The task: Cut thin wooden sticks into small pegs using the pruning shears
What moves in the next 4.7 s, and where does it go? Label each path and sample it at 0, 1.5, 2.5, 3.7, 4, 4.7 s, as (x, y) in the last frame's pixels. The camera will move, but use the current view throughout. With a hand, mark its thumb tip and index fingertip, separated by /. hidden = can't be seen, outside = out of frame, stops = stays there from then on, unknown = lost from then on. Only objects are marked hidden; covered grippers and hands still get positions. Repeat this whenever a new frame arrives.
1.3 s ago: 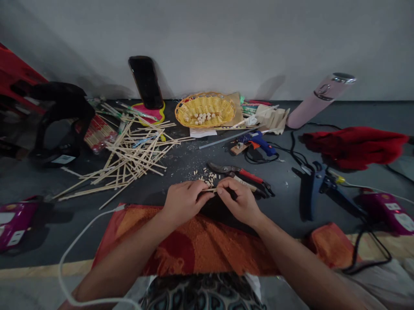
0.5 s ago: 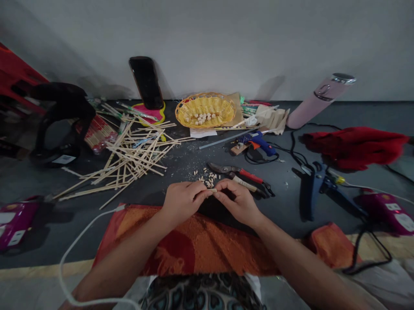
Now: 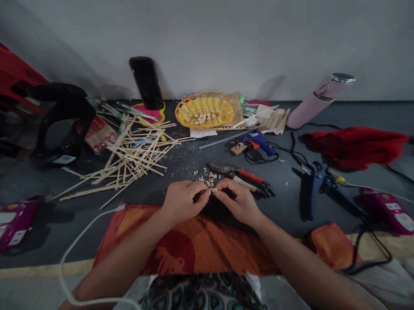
pruning shears with red and cream handles: (238, 176) (234, 173) (223, 177) (221, 177) (221, 178) (218, 180)
short thin wooden stick: (211, 189) (199, 175) (193, 167) (196, 172) (197, 172) (195, 175)
left hand: (207, 191)/(205, 194) (198, 176)/(196, 183) (192, 170)/(192, 178) (196, 174)/(194, 183) (197, 175)/(196, 183) (200, 180)/(198, 189)
right hand: (217, 192)/(216, 193) (234, 182)/(239, 179) (233, 186)/(225, 183) (229, 189)/(223, 183) (229, 188)/(222, 178) (222, 190)/(219, 180)

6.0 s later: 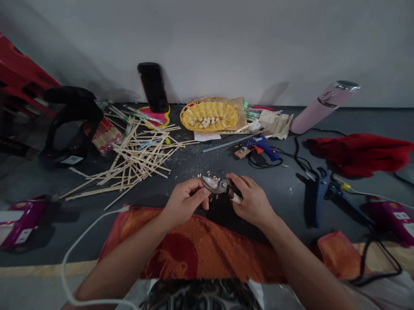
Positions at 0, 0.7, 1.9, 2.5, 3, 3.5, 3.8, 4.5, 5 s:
left hand: (209, 189)/(210, 197) (210, 197)/(208, 201) (210, 190)/(208, 198) (209, 184)/(208, 191) (207, 186)/(202, 198) (206, 184)/(206, 190) (208, 186)/(205, 194) (208, 194)/(203, 199) (207, 184)/(205, 191)

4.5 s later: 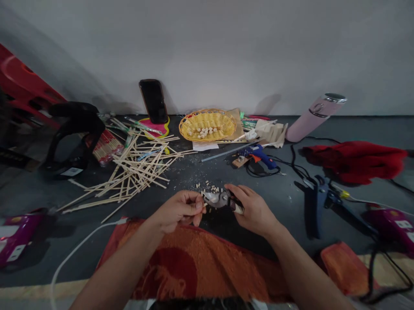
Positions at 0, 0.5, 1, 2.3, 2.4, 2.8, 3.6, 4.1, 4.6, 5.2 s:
pruning shears with red and cream handles: (224, 199) (224, 193) (224, 197) (237, 184) (239, 182) (240, 186) (248, 189) stops
short thin wooden stick: (204, 203) (204, 193) (203, 199) (191, 181) (201, 185) (214, 200) (215, 206) (205, 194) (214, 201) (216, 204)
left hand: (206, 205)/(201, 211) (205, 194)/(203, 202) (204, 198)/(201, 208) (193, 188)/(190, 197) (199, 189)/(196, 197) (207, 200)/(211, 202) (205, 204)/(210, 208) (201, 195)/(204, 197) (209, 201)/(210, 203) (210, 203)/(212, 210)
right hand: (236, 206)/(225, 187) (235, 202)/(228, 185) (234, 205)/(226, 187) (243, 193)/(240, 174) (243, 192)/(245, 173) (242, 193)/(240, 188) (222, 208)/(218, 218) (232, 203)/(224, 210) (227, 206)/(218, 209) (223, 204)/(218, 201)

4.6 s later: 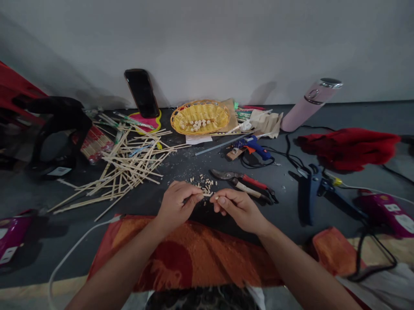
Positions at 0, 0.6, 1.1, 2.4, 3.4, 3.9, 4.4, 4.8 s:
pruning shears with red and cream handles: (241, 181) (241, 181) (241, 181) (217, 185) stops
short thin wooden stick: (207, 195) (209, 197) (210, 200) (193, 181) stops
left hand: (201, 194)/(203, 197) (204, 196)/(205, 203) (206, 198)/(206, 206) (192, 183)/(195, 185) (194, 185)/(194, 193) (194, 186)/(195, 195) stops
right hand: (219, 198)/(211, 202) (216, 197)/(211, 194) (216, 200)/(213, 203) (226, 196)/(221, 191) (228, 195)/(224, 193) (222, 195)/(222, 190) (223, 195)/(222, 190) (221, 195)/(221, 178)

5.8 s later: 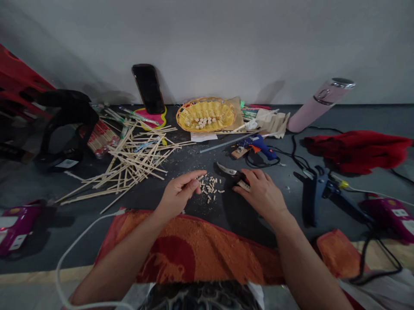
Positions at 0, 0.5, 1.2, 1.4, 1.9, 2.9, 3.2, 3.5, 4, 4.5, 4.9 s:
pruning shears with red and cream handles: (237, 177) (243, 182) stops
short thin wooden stick: (201, 177) (201, 179) (211, 189) (213, 193) (214, 196) stops
left hand: (197, 181)/(205, 173) (198, 181)/(205, 176) (208, 190)/(212, 189) (212, 195)/(215, 194) (213, 196)/(214, 203) (213, 198)/(214, 205) (213, 197)/(214, 206) (214, 198)/(215, 205) (213, 202)/(213, 203) (211, 200)/(209, 201) (212, 199)/(208, 200)
right hand: (236, 188)/(242, 172) (215, 198)/(206, 195) (221, 193)/(218, 194) (219, 196)/(218, 196) (218, 199)/(218, 197) (222, 200)/(219, 200) (219, 201)/(217, 200) stops

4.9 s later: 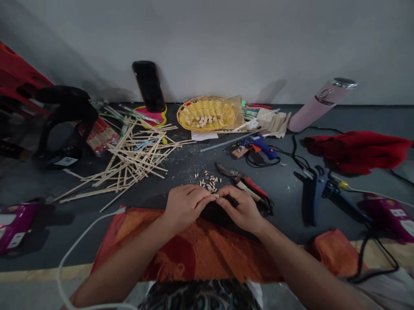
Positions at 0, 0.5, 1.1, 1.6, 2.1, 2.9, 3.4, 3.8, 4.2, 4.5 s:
pruning shears with red and cream handles: (243, 182) (243, 182) (243, 182) (243, 182) (238, 179) (232, 177) (221, 181) (219, 181) (220, 184) (219, 185)
short thin wooden stick: (215, 196) (215, 195) (214, 195) (205, 183) (203, 181) (196, 171) (198, 177) (198, 178) (199, 181) (198, 182)
left hand: (212, 197)/(209, 199) (210, 197)/(211, 197) (210, 197)/(210, 198) (202, 184)/(201, 186) (200, 183)/(199, 184) (194, 173)/(193, 181) (200, 179)/(198, 186) (202, 181)/(200, 189) (204, 184)/(201, 193) (202, 185)/(201, 194)
right hand: (219, 198)/(218, 200) (219, 197)/(218, 198) (219, 198)/(218, 199) (223, 188)/(219, 188) (242, 192)/(245, 186) (236, 190)/(232, 189) (233, 196)/(225, 189) (232, 197)/(226, 192) (233, 197)/(224, 174) (233, 195)/(223, 175)

